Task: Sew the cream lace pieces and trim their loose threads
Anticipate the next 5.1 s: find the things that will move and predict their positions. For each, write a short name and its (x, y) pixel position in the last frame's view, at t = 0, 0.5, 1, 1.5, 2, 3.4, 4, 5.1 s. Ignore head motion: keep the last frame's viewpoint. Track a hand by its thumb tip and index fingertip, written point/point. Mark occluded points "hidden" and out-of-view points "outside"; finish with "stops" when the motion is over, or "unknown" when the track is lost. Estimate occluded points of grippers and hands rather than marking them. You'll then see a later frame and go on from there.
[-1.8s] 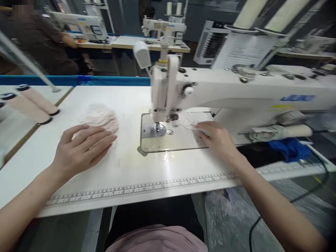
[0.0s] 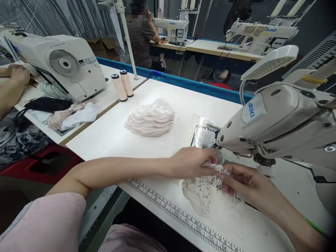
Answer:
cream lace piece: (205, 187) (220, 183) (225, 191) (226, 189) (211, 185) (219, 179) (220, 177) (227, 166)
left hand: (221, 175)/(214, 165) (214, 172)/(212, 172) (212, 173)/(214, 175) (212, 175)/(222, 173) (205, 171)/(207, 162) (213, 174)/(213, 162) (213, 169)/(212, 160) (214, 164)/(202, 167)
right hand: (219, 173)/(218, 173) (227, 179)/(221, 174) (226, 183)/(222, 176) (224, 189)/(224, 191) (217, 170)/(210, 169) (217, 166)/(216, 156) (220, 165)/(218, 156) (231, 168)/(221, 161)

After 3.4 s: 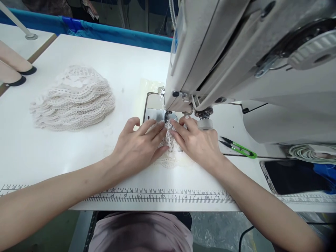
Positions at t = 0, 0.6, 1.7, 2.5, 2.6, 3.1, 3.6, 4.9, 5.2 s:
cream lace piece: (170, 146) (171, 143) (171, 128) (170, 130) (170, 129) (168, 123) (170, 123) (168, 120) (167, 118)
left hand: (166, 142)/(167, 129) (166, 137)/(166, 127) (166, 131)/(155, 139) (157, 142)/(168, 138) (157, 140)/(168, 137) (159, 130)/(166, 127) (165, 125)/(165, 132) (159, 134)/(168, 127) (157, 138)/(166, 132)
right hand: (172, 131)/(171, 121) (174, 128)/(173, 120) (181, 129)/(172, 125) (175, 142)/(171, 144) (175, 140)/(171, 143) (176, 130)/(170, 131) (177, 125)/(171, 126) (172, 133)/(166, 131) (170, 140)/(167, 134)

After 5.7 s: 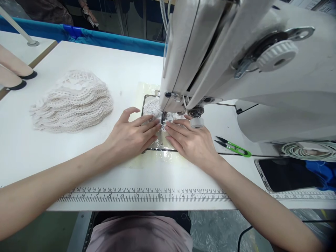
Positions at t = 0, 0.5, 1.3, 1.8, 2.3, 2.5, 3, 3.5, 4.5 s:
cream lace piece: (162, 115) (159, 111) (159, 108) (154, 120) (162, 142) (164, 141) (166, 140) (165, 139) (163, 136)
left hand: (156, 133)/(162, 127) (158, 129)/(163, 124) (157, 130)/(161, 117) (153, 131)/(159, 127) (157, 137)/(164, 129) (161, 143)/(164, 130) (165, 143)/(165, 129) (164, 143)/(166, 129) (156, 145)/(164, 138)
right hand: (168, 135)/(166, 128) (168, 133)/(166, 123) (170, 130)/(168, 124) (172, 137)/(160, 135) (176, 136)/(169, 135) (177, 134)/(170, 131) (176, 133)/(169, 127) (175, 135)/(168, 133) (171, 143)/(164, 142)

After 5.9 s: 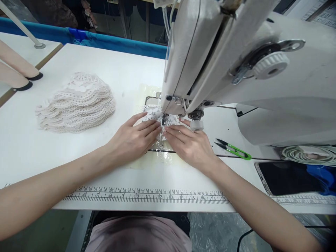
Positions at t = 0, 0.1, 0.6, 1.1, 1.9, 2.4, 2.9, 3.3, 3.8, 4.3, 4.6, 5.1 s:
cream lace piece: (163, 122) (162, 122) (162, 118) (160, 116) (156, 112) (157, 168) (163, 169) (163, 168) (164, 172) (171, 174) (175, 182) (175, 158)
left hand: (157, 138)/(164, 131) (158, 142)/(165, 134) (160, 139)/(165, 129) (158, 139)/(163, 131) (157, 133)/(157, 121) (157, 142)/(153, 131) (156, 137)/(155, 140) (156, 139)/(155, 143) (158, 143)/(159, 145) (158, 143)/(160, 146) (163, 158)/(161, 162) (160, 147)/(166, 143)
right hand: (172, 138)/(164, 135) (172, 139)/(165, 136) (170, 137)/(166, 132) (169, 137)/(166, 131) (174, 134)/(168, 130) (175, 152)/(168, 162) (170, 143)/(166, 133) (170, 145)/(166, 139) (170, 145)/(161, 141) (172, 156)/(171, 159) (172, 152)/(169, 157) (169, 131)/(168, 130)

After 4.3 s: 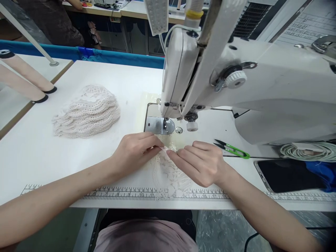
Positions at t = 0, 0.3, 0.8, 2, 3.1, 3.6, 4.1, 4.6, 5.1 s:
cream lace piece: (172, 172) (176, 179) (176, 158) (175, 148) (173, 144) (174, 143) (174, 137) (171, 133) (171, 130)
left hand: (159, 144)/(161, 147) (164, 157)/(163, 162) (162, 148)/(167, 144) (162, 143)/(166, 135) (162, 143)/(165, 134) (160, 139)/(167, 135) (165, 128)/(165, 133) (161, 142)/(166, 139) (160, 144)/(164, 140)
right hand: (172, 154)/(171, 158) (173, 151)/(170, 156) (169, 133)/(169, 133) (170, 135)/(172, 126) (173, 133)/(174, 125) (168, 144)/(171, 134) (171, 136)/(171, 131) (172, 142)/(167, 143) (172, 142)/(167, 143)

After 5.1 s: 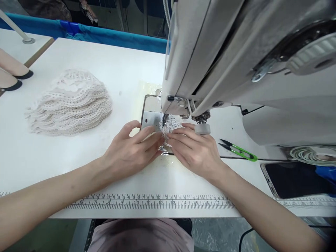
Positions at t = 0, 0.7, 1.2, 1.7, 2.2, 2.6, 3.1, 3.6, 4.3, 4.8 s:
cream lace piece: (172, 129) (173, 125) (173, 122) (174, 121) (175, 121) (174, 119) (176, 122) (167, 140) (156, 132) (155, 130)
left hand: (159, 145)/(164, 140) (161, 143)/(163, 136) (162, 138)/(163, 130) (162, 138)/(165, 129) (163, 137)/(166, 128) (162, 138)/(166, 128) (164, 144)/(166, 134) (153, 136)/(163, 133) (162, 151)/(166, 145) (163, 140)/(163, 120)
right hand: (173, 142)/(167, 143) (169, 142)/(167, 135) (169, 139)/(167, 130) (171, 137)/(169, 129) (172, 135)/(169, 129) (172, 135)/(169, 128) (176, 128)/(175, 122) (177, 137)/(173, 132) (178, 138)/(165, 131) (171, 138)/(167, 135)

